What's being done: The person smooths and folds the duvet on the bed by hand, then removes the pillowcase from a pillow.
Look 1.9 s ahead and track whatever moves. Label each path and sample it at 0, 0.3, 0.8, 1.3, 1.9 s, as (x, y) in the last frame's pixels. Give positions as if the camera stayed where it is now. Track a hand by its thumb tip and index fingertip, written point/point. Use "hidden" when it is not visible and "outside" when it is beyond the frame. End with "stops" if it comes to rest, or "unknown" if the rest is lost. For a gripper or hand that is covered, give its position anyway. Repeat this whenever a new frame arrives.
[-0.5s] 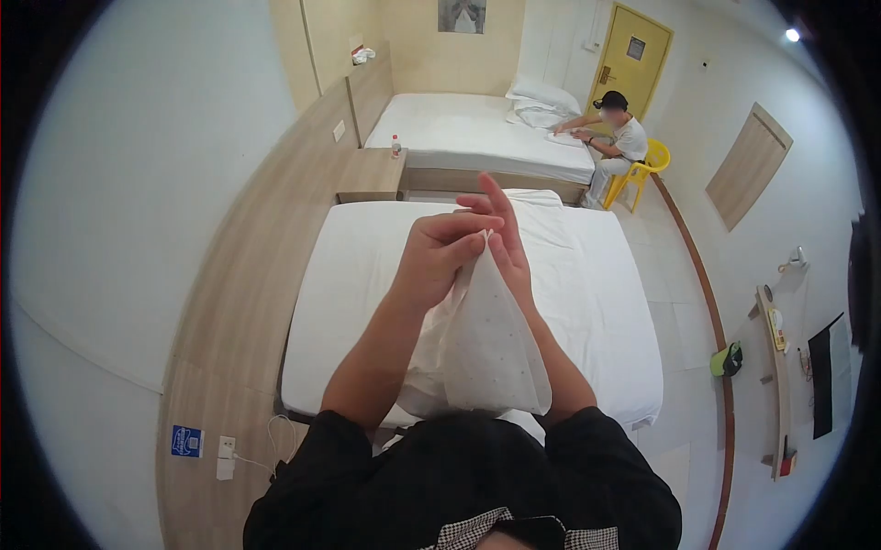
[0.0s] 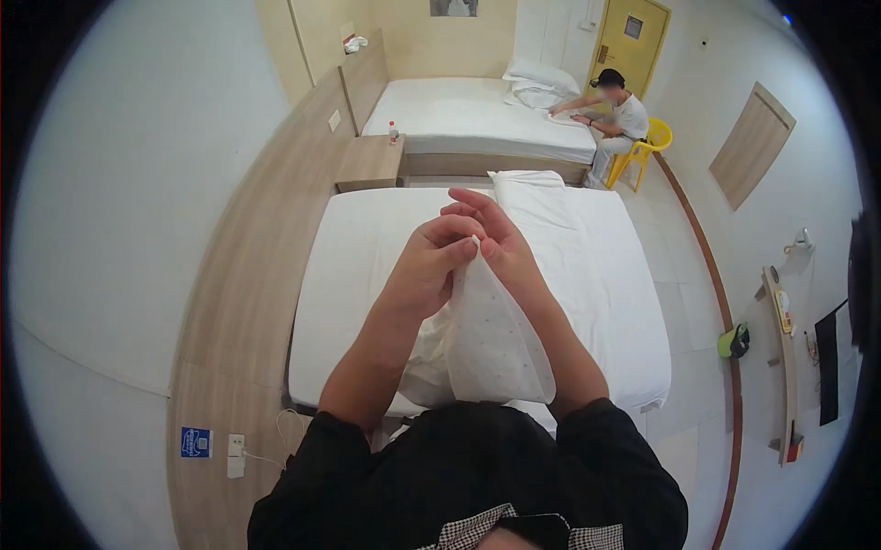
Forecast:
white pillowcase: (489, 337) (482, 317) (468, 308) (483, 269) (399, 213)
left hand: (472, 239)/(475, 237) (435, 227)/(439, 225) (408, 216)/(410, 211) (386, 223)/(382, 219) (300, 137)/(307, 135)
right hand: (486, 239)/(458, 193) (530, 288)/(525, 260) (523, 353)/(525, 339) (573, 217)/(580, 209) (466, 104)/(475, 101)

